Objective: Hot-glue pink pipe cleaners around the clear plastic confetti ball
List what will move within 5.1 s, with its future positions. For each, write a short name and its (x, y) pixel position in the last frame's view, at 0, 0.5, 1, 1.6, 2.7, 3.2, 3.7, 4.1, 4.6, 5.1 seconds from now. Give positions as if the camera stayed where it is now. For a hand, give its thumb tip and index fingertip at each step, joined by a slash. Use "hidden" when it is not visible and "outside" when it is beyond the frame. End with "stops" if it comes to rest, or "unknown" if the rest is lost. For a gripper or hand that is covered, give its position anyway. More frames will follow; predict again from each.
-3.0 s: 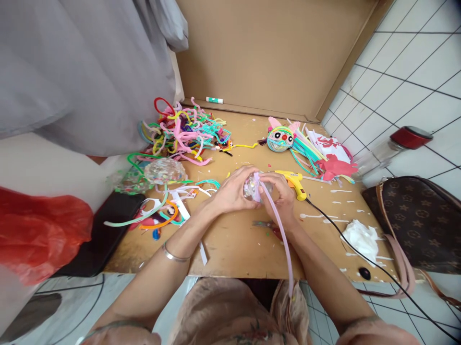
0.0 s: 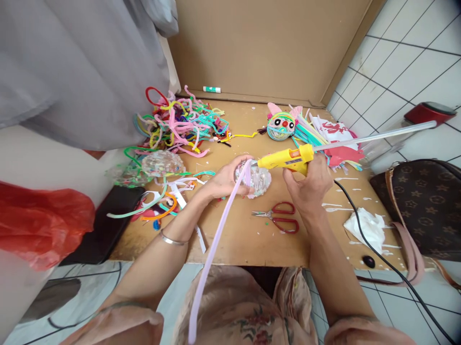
long pink pipe cleaner: (216, 238) (228, 234) (229, 230) (228, 232) (231, 232) (233, 229) (231, 228) (231, 235) (264, 217) (293, 214)
yellow hot glue gun: (290, 159) (288, 159) (290, 159) (289, 159) (292, 158) (289, 159) (300, 154) (297, 167) (295, 170) (295, 170)
right hand: (289, 166)/(297, 157) (289, 166)/(296, 157) (291, 169)/(298, 160) (292, 169)/(297, 160) (294, 169)/(298, 160) (293, 169)/(297, 162) (292, 163)/(305, 161) (292, 169)/(306, 168) (258, 186)/(248, 180) (265, 179)/(256, 175)

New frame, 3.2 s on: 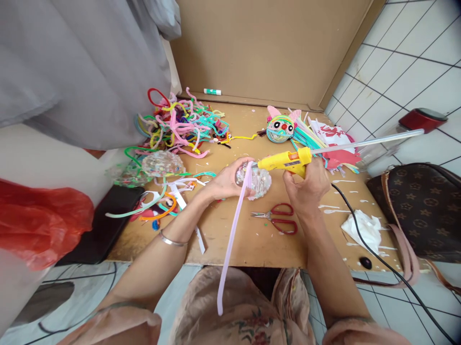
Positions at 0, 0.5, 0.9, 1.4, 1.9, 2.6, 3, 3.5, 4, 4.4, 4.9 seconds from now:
long pink pipe cleaner: (233, 230) (230, 229) (230, 236) (263, 217) (292, 214) (291, 222) (286, 226) (280, 224) (278, 224) stops
yellow hot glue gun: (288, 161) (299, 156) (295, 168) (292, 172) stops
right hand: (292, 171)/(296, 164) (291, 165)/(304, 163) (291, 171)/(305, 170) (257, 187)/(248, 180) (265, 180)/(255, 176) (262, 184)/(253, 180) (261, 185)/(252, 181) stops

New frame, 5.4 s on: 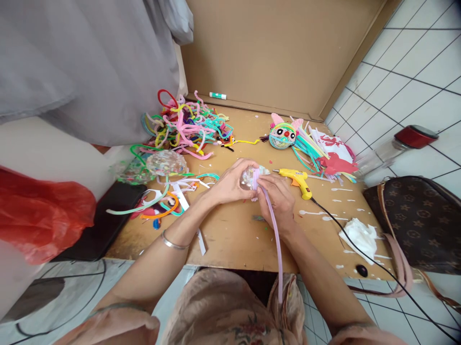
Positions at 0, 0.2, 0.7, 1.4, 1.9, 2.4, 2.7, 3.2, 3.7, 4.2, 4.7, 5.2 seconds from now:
long pink pipe cleaner: (276, 228) (275, 228) (275, 228) (276, 228) (257, 225) (250, 218) (222, 212) (226, 212) (216, 216) (215, 220) (217, 224) (219, 225)
yellow hot glue gun: (297, 178) (297, 178) (297, 178) (297, 178) (297, 178) (297, 178) (297, 176) (297, 176) (298, 161) stops
left hand: (255, 192)/(258, 170) (255, 192)/(258, 169) (254, 193)/(260, 170) (257, 202)/(261, 169) (257, 193)/(254, 164) (256, 188)/(251, 163) (253, 186)/(248, 160) (254, 188)/(249, 163) (252, 190)/(250, 164) (253, 194)/(253, 167) stops
right hand: (261, 190)/(254, 184) (262, 190)/(254, 184) (261, 190)/(254, 184) (262, 189)/(255, 182) (267, 188)/(267, 170) (296, 172)/(298, 163) (293, 177)/(304, 178) (294, 180)/(304, 181) (289, 172)/(302, 166) (288, 175)/(299, 169) stops

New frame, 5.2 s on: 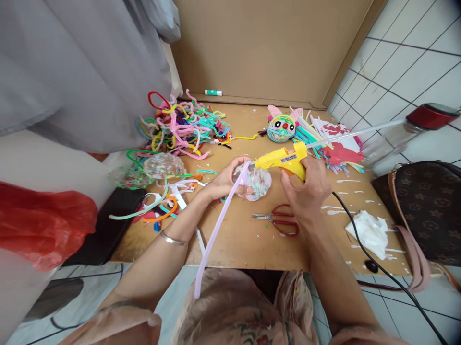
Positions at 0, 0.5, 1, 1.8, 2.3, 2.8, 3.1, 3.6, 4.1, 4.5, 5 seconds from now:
long pink pipe cleaner: (217, 225) (218, 223) (218, 223) (223, 226) (222, 226) (222, 227) (221, 227) (222, 226) (237, 224) (251, 230) (295, 216)
yellow hot glue gun: (285, 158) (285, 158) (285, 159) (286, 158) (286, 158) (286, 158) (285, 158) (297, 154) (293, 171) (290, 176) (290, 176)
right hand: (285, 170)/(295, 162) (287, 170)/(294, 161) (287, 170)/(294, 162) (288, 170)/(296, 160) (288, 170)/(296, 161) (288, 170)/(296, 161) (288, 170)/(295, 162) (293, 166)/(305, 160) (295, 174)/(306, 174) (252, 193)/(248, 179) (265, 185)/(257, 181)

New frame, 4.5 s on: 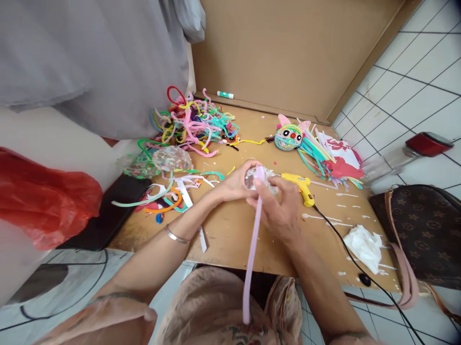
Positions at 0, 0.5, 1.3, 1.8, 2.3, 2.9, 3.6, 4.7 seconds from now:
long pink pipe cleaner: (255, 231) (299, 221) (295, 227) stops
left hand: (261, 197)/(262, 168) (263, 198)/(262, 169) (261, 198)/(262, 169) (261, 198)/(262, 169) (262, 197)/(263, 169) (265, 197)/(267, 163) (266, 195)/(265, 173) (265, 206)/(267, 175)
right hand: (259, 195)/(259, 181) (274, 189)/(267, 184) (268, 192)/(263, 189) stops

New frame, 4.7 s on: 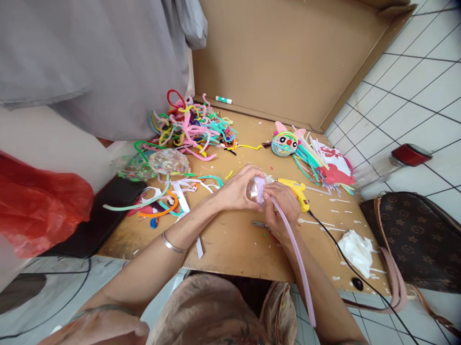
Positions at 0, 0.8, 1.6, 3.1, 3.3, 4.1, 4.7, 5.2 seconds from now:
long pink pipe cleaner: (291, 233) (289, 234) (242, 204) (242, 180) (211, 163) (217, 180) (233, 203) (220, 196)
yellow hot glue gun: (296, 190) (296, 190) (296, 190) (293, 187) (300, 180) (294, 158) (293, 167) (291, 167)
left hand: (263, 211)/(265, 180) (260, 206)/(265, 181) (262, 196)/(254, 172) (256, 184)/(249, 168) (256, 185)/(250, 169) (255, 190)/(251, 170) (257, 194)/(254, 172) (258, 195)/(254, 173)
right hand: (267, 197)/(261, 194) (266, 196)/(261, 194) (269, 191)/(268, 183) (288, 192)/(301, 194) (296, 187)/(306, 186) (293, 172)/(304, 161) (290, 178)/(301, 168) (290, 179)/(298, 170)

